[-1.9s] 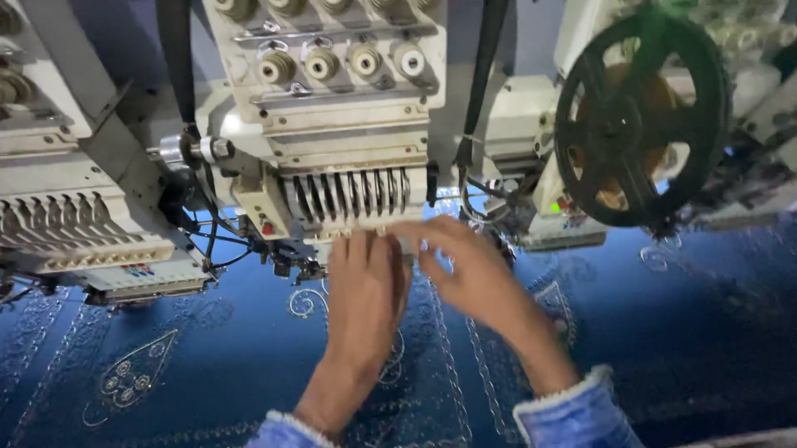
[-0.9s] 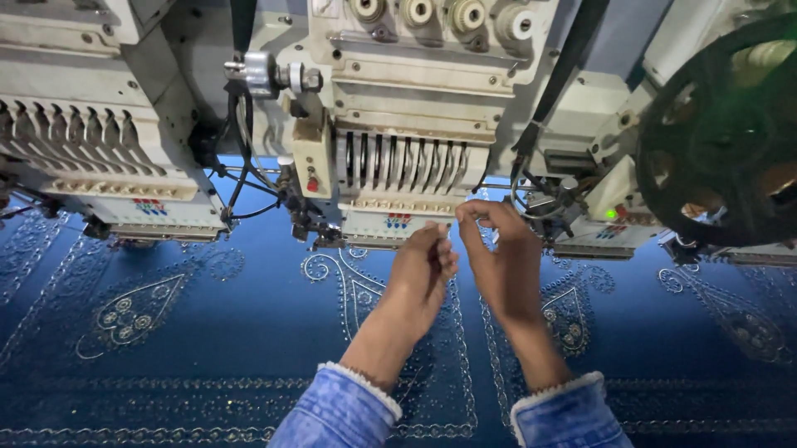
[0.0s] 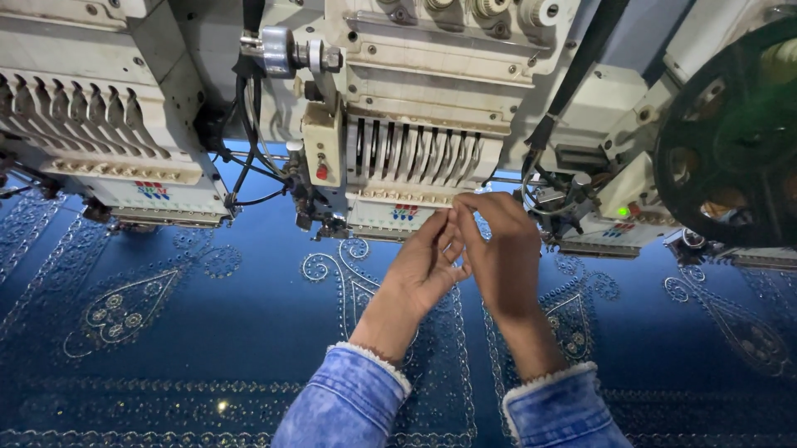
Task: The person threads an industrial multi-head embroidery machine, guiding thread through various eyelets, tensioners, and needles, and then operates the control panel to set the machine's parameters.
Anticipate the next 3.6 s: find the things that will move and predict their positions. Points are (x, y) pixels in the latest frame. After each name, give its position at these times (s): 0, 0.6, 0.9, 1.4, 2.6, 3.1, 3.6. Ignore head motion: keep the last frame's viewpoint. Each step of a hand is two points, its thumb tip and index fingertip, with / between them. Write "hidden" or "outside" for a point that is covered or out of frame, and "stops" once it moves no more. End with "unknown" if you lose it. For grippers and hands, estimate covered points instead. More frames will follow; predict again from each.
thin metallic embroidery thread: (453, 210) (434, 282) (436, 276) (447, 246) (446, 241) (440, 246) (438, 263)
left hand: (446, 212)/(455, 215) (435, 287)/(433, 297) (438, 277)/(436, 284) (428, 254)/(437, 261) (434, 249)/(438, 257) (436, 246)/(434, 254) (440, 293)/(431, 300)
right hand: (459, 209)/(454, 199) (442, 302)/(432, 296) (448, 282)/(438, 283) (451, 232)/(455, 233) (449, 229)/(452, 232) (442, 235)/(447, 237) (443, 252)/(438, 254)

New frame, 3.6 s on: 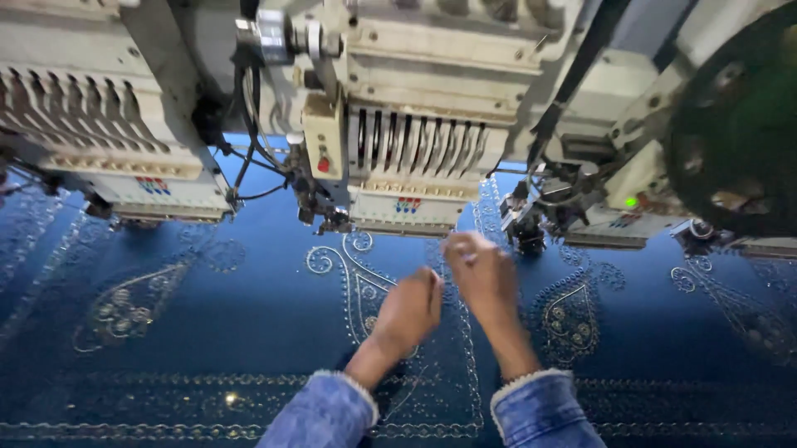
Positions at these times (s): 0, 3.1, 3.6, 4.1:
thin metallic embroidery thread: (442, 255) (460, 261) (521, 203) (502, 234)
left hand: (445, 285)/(436, 292) (430, 267)/(453, 271) (479, 216)/(521, 213) (458, 252)/(492, 247)
right hand: (447, 244)/(443, 246) outside outside outside

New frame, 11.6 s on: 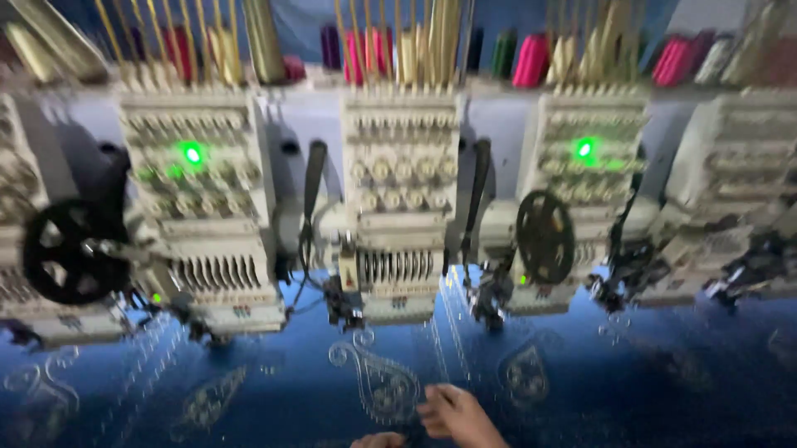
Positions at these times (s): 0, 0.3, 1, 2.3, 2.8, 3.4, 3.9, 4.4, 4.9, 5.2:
thin metallic embroidery thread: hidden hidden (421, 335) (425, 392) (422, 375) (413, 365) (404, 357) (418, 386) (405, 358) (408, 355)
right hand: (429, 386)/(433, 390) (429, 371)/(423, 371) (425, 338)/(425, 338) (424, 412)/(430, 418) (431, 404)/(428, 402) (419, 367)/(413, 379) (409, 357)/(405, 362) (413, 330)/(408, 334) (415, 316)/(405, 317) (407, 319)/(411, 323)

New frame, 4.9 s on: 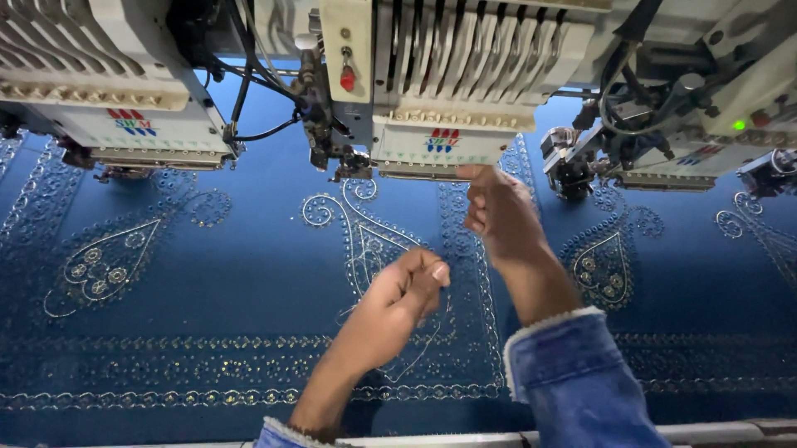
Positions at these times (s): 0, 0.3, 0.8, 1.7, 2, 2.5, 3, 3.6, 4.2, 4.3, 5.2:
thin metallic embroidery thread: (452, 249) (462, 249) (453, 279) (438, 280) (436, 285) (432, 282) (430, 289) (402, 317) hidden hidden hidden
left hand: (443, 269)/(443, 289) (457, 272)/(454, 295) (445, 304)/(443, 326) (426, 283)/(429, 312) (414, 277)/(424, 305) (406, 274)/(416, 296) (408, 270)/(421, 285) (366, 305)/(380, 258) (433, 321)/(376, 255) (444, 374)/(403, 308) (343, 339)/(380, 287)
right hand: (477, 172)/(453, 170) (464, 177)/(471, 186) (462, 201)/(466, 212) (467, 191)/(470, 207) (475, 179)/(514, 185) (465, 190)/(472, 200) (471, 186)/(503, 193) (469, 245)/(469, 230) (449, 306)/(437, 276) (454, 309)/(443, 273) (453, 337)/(435, 303)

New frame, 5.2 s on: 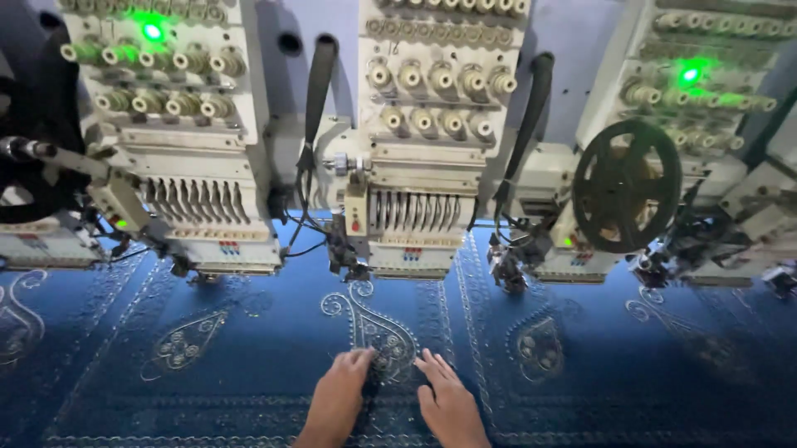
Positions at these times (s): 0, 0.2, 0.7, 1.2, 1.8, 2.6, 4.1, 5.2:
thin metallic embroidery thread: hidden hidden (362, 360) (357, 390) (349, 408) (343, 383) (365, 405) hidden
left hand: (346, 390)/(373, 351) (345, 359)/(363, 351) (350, 356)/(358, 359) (346, 371)/(352, 375) (394, 413)/(397, 414) (375, 371)/(383, 363) (344, 358)/(353, 379) (319, 354)/(323, 358)
right hand: (422, 380)/(411, 360) (418, 381)/(409, 358) (374, 358)/(362, 336) (366, 398)/(366, 406) (436, 406)/(426, 402) (431, 406)/(424, 387) (376, 408)/(366, 421) (349, 312)/(364, 294)

